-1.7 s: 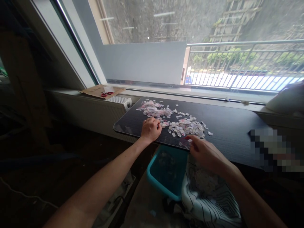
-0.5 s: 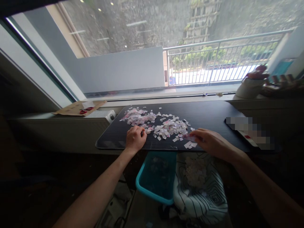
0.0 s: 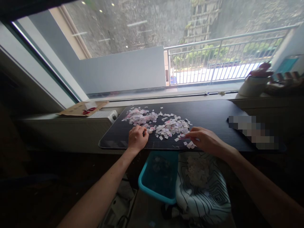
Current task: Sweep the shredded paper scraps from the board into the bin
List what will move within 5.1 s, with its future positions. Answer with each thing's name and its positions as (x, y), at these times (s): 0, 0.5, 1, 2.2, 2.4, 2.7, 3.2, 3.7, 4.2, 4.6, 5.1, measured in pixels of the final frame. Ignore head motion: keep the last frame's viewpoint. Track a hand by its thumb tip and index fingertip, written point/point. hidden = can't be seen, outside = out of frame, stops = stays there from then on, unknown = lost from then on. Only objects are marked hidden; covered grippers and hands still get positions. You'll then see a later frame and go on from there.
pink transparent protractor: (186, 137) (192, 140) (194, 140) (204, 151) (190, 135) (189, 127) (186, 136) (177, 141) (172, 146) (170, 147) (191, 144)
right hand: (194, 138)/(186, 138) (196, 139)/(188, 140) (199, 141)/(191, 142) (209, 150)/(201, 151) (198, 138)/(191, 138) (194, 130)/(190, 129) (191, 139)/(186, 139) (183, 143)/(179, 143) (179, 147)/(176, 148) (178, 147)/(172, 147) (199, 144)/(191, 144)

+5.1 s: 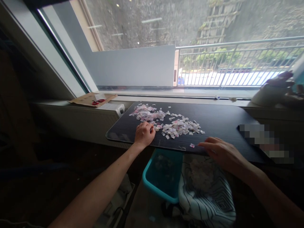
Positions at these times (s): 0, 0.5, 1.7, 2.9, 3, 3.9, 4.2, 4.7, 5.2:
pink transparent protractor: (198, 146) (205, 128) (205, 134) (208, 137) (207, 138) (204, 146) (205, 149) (187, 146) (194, 149)
right hand: (206, 148)/(197, 147) (211, 131)/(206, 130) (210, 135)/(206, 130) (215, 136)/(211, 133) (215, 137)/(210, 133) (211, 148)/(207, 142) (209, 153)/(207, 145) (195, 152)/(192, 144) (199, 158)/(197, 149)

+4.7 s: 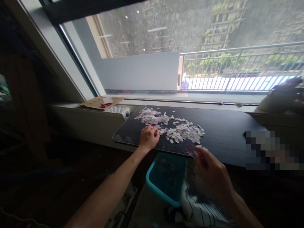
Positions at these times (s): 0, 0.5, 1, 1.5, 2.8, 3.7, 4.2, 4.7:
pink transparent protractor: (192, 151) (199, 155) (194, 139) (189, 146) (205, 141) (215, 143) (218, 146) (218, 140)
right hand: (200, 157)/(197, 149) (204, 164)/(202, 154) (199, 142)/(196, 137) (196, 148)/(192, 141) (212, 144)/(207, 138) (221, 146)/(218, 141) (224, 150)/(220, 144) (222, 142)/(220, 136)

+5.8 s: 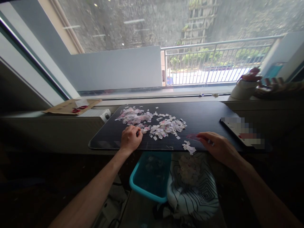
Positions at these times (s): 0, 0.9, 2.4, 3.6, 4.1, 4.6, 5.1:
pink transparent protractor: (193, 137) (189, 145) (187, 122) (188, 125) (188, 126) (192, 125) (194, 123)
right hand: (202, 140)/(197, 138) (196, 144)/(190, 143) (191, 124)/(192, 121) (193, 125)/(191, 122) (194, 125)/(191, 122) (197, 124)/(196, 122) (199, 123)/(198, 121)

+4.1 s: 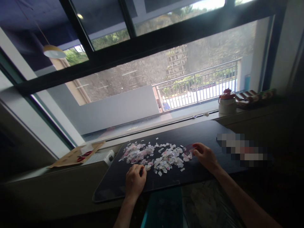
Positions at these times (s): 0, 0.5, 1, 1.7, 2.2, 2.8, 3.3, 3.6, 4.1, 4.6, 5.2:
pink transparent protractor: (190, 152) (193, 150) (194, 147) (191, 151) (189, 151) (189, 151) (188, 154) (189, 153) (194, 150) (196, 152) (195, 155)
right hand: (195, 150)/(192, 147) (197, 148)/(196, 145) (199, 147)/(198, 144) (197, 149)/(194, 146) (192, 152)/(190, 148) (193, 151)/(191, 148) (191, 153)/(189, 150) (193, 152)/(191, 150) (197, 149)/(195, 148) (202, 149)/(201, 148) (199, 150)/(197, 150)

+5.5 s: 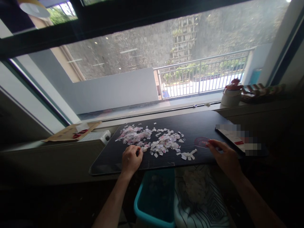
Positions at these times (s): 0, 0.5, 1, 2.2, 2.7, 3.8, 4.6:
pink transparent protractor: (201, 142) (193, 161) (193, 163) (187, 160) (188, 159) (189, 146) (191, 146)
right hand: (208, 145)/(209, 141) (202, 162)/(199, 159) (200, 162)/(195, 161) (198, 159)/(193, 159) (197, 157)/(192, 156) (197, 147)/(193, 145) (197, 146)/(193, 139)

